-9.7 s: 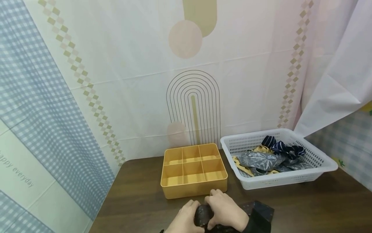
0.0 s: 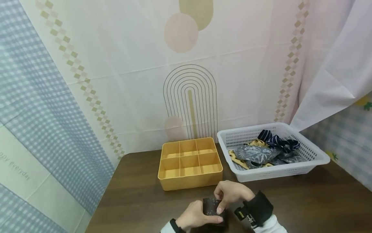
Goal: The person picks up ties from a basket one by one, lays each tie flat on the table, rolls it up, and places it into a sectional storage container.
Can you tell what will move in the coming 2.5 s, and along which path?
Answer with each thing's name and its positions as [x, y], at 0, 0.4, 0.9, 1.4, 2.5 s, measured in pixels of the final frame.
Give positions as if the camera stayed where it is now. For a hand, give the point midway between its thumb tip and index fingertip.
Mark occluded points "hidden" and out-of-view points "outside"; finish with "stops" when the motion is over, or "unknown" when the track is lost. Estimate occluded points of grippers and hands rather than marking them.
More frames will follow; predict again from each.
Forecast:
dark brown patterned tie: [213, 210] [201, 203] [170, 162] [174, 166] [174, 170]
left hand: [217, 215] [204, 205] [172, 165] [175, 165] [176, 171]
right hand: [222, 205] [209, 200] [218, 168] [235, 166] [263, 138]

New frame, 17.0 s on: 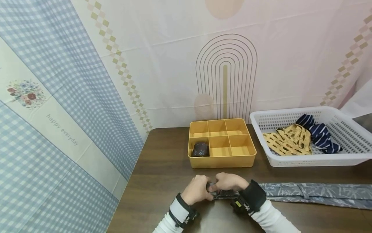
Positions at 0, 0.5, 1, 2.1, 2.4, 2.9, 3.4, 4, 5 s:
left hand: [213, 194] [216, 194] [214, 195] [222, 193] [221, 194] [217, 196] [219, 195] [224, 195] [219, 197]
right hand: [214, 190] [220, 187] [216, 190] [223, 188] [223, 188] [218, 191] [221, 189] [226, 188] [221, 190]

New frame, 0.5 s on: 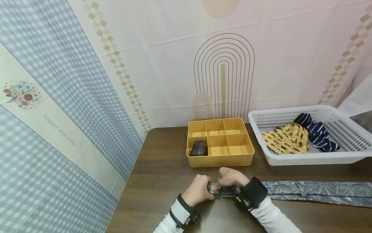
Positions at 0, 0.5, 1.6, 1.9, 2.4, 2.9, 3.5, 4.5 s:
left hand: [214, 193] [213, 194] [220, 192] [220, 193] [216, 195] [218, 195] [222, 194] [218, 196]

